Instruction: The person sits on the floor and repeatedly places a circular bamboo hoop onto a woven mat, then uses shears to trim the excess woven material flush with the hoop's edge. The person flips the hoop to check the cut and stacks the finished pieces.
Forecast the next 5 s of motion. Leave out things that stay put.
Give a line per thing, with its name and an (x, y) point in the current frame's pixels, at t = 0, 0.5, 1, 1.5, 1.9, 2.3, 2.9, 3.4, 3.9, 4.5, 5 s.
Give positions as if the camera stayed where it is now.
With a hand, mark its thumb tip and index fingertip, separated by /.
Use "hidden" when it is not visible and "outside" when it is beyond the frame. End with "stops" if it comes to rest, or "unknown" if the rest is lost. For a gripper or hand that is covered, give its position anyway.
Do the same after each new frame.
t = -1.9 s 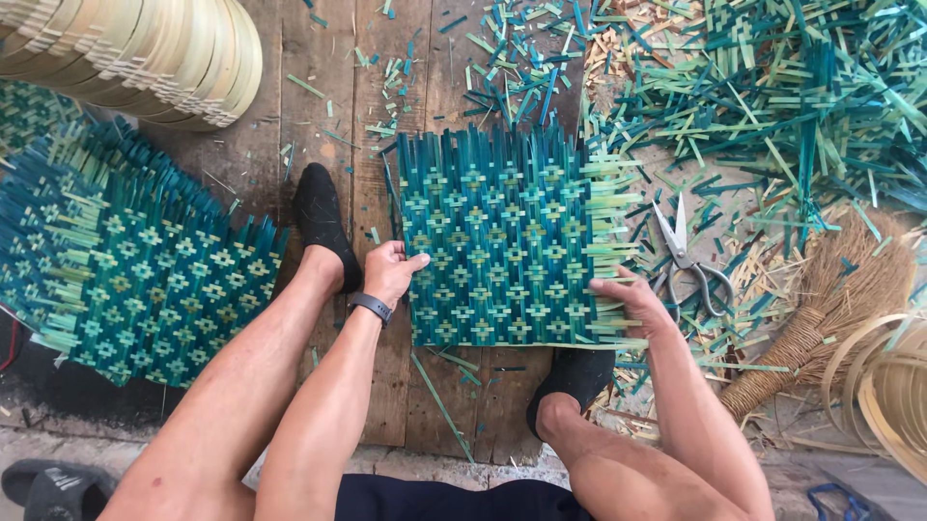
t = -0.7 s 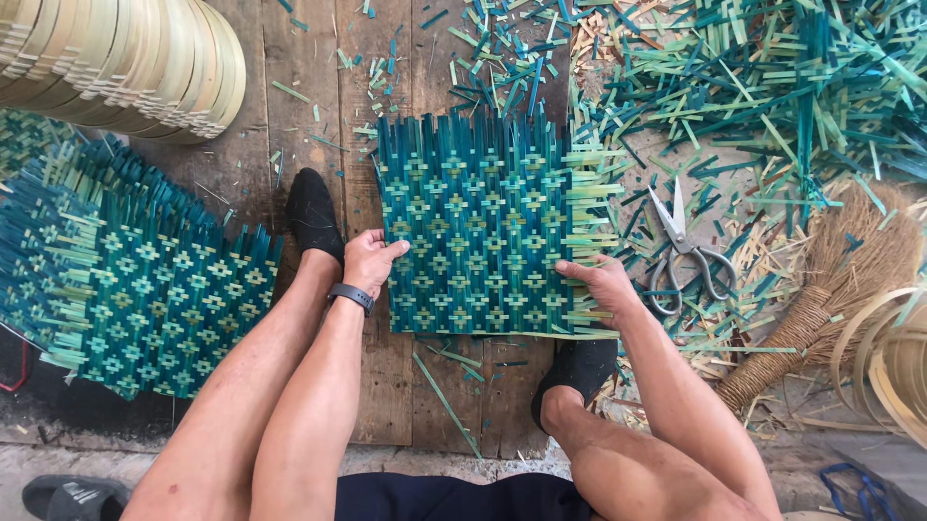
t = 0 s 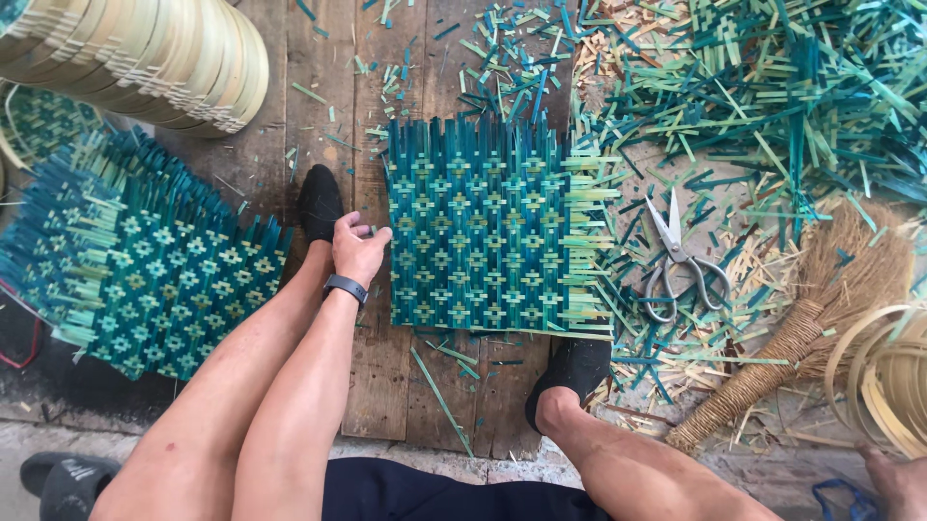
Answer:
bundle of bamboo hoops: (884, 379) (884, 379) (882, 374) (885, 403) outside outside outside outside outside outside outside
left hand: (386, 230)/(353, 213) (363, 240)/(331, 224) (377, 248)/(365, 233) (387, 243)/(379, 229) (400, 237)/(394, 223) (399, 233)/(392, 221) (396, 228)/(387, 217) (397, 232)/(391, 218) (400, 235)/(395, 222) stops
right hand: (854, 426)/(892, 428) (851, 410)/(880, 413) (864, 400)/(886, 406) (800, 423)/(841, 417) outside outside outside outside outside (894, 370)/(911, 353) outside

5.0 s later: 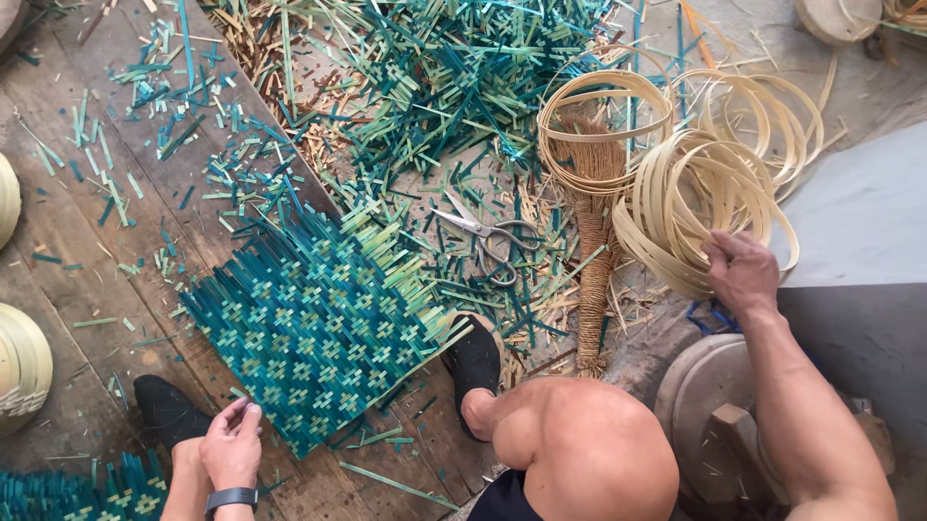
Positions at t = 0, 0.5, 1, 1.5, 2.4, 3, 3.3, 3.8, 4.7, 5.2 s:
single bamboo hoop: (731, 217) (767, 158) (414, 240) (279, 371) (369, 425) (251, 310) (313, 356) (293, 331) (326, 334) (322, 332)
bundle of bamboo hoops: (698, 203) (655, 218) stops
left hand: (253, 408)/(243, 401) (230, 354)/(212, 346) (307, 307)/(325, 285) (216, 366)/(198, 359) (196, 344)/(288, 369) (127, 383)/(167, 369) (180, 339)/(196, 368) (170, 359)/(203, 363) (270, 382)/(260, 376) (266, 378)/(257, 374)
right hand: (710, 247)/(712, 233) (858, 99)/(846, 103) (435, 135)/(436, 131) (289, 318)/(275, 301) (275, 380)/(228, 378) (343, 230)/(330, 255) (340, 249)/(371, 277) (355, 244)/(366, 273) (378, 289)/(372, 275) (378, 290)/(378, 281)

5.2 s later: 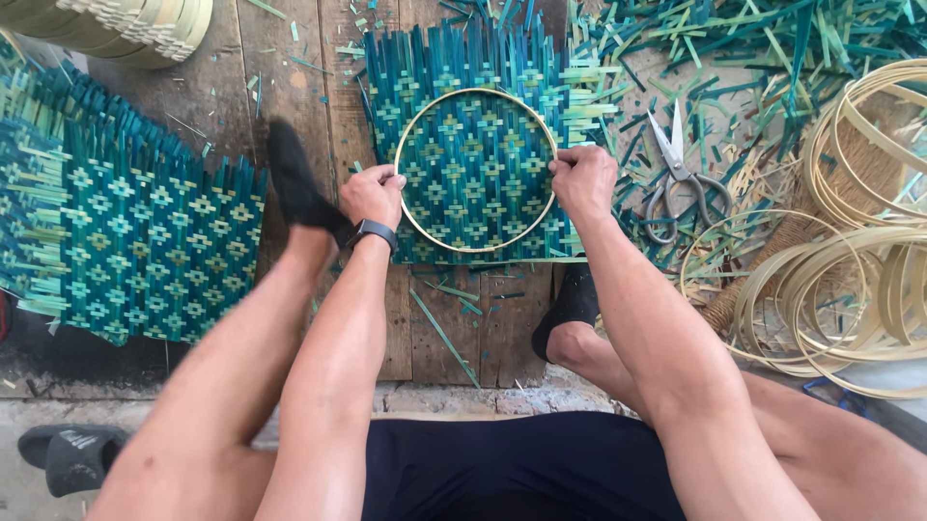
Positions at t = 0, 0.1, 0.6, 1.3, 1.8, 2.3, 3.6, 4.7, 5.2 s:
teal patterned woven mat: (477, 149) (477, 149) (477, 149) (477, 149) (486, 144) (487, 157) (474, 179) (472, 176) (464, 126)
single bamboo hoop: (475, 171) (475, 174) (478, 173) (483, 176) (491, 158) (490, 165) (474, 174) (476, 175) (464, 126)
left hand: (400, 180)/(393, 172) (401, 180)/(393, 170) (405, 182)/(393, 175) (410, 170)/(399, 162) (467, 87)/(463, 88) (470, 91)/(470, 80) (461, 95)/(448, 94) (408, 140)/(404, 150) (363, 135)/(358, 135)
right hand: (555, 164)/(560, 155) (555, 163)/(559, 154) (556, 165)/(563, 156) (534, 184)/(549, 142) (481, 230)/(451, 177) (453, 241)/(448, 191) (479, 73)/(485, 82) (453, 78)/(478, 65) (693, 126)/(708, 116)

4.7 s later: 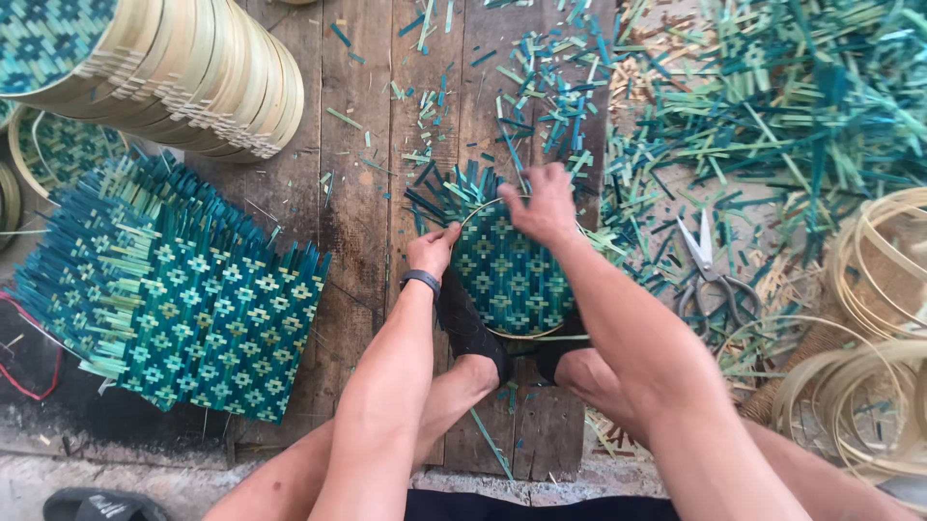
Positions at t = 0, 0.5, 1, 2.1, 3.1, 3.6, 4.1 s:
teal patterned woven mat: (510, 266) (506, 222) (529, 277) (539, 294) (556, 278) (548, 282) (541, 285)
single bamboo hoop: (514, 266) (506, 222) (529, 280) hidden hidden hidden hidden
metal shears: (710, 275) (710, 275) (710, 275) (710, 275) (702, 300) (663, 307) (632, 270)
left hand: (453, 228)/(446, 235) (415, 226)/(410, 224) (449, 255)/(460, 260) (420, 274)/(409, 265) (580, 302)/(539, 242) (574, 310)/(538, 246) (562, 316)/(539, 247)
right hand: (502, 189)/(524, 177) (724, 252)/(737, 241) (599, 279)/(607, 283) (533, 324)/(563, 249) (690, 345)/(727, 330) (648, 328)/(675, 312) (636, 289)/(667, 275)

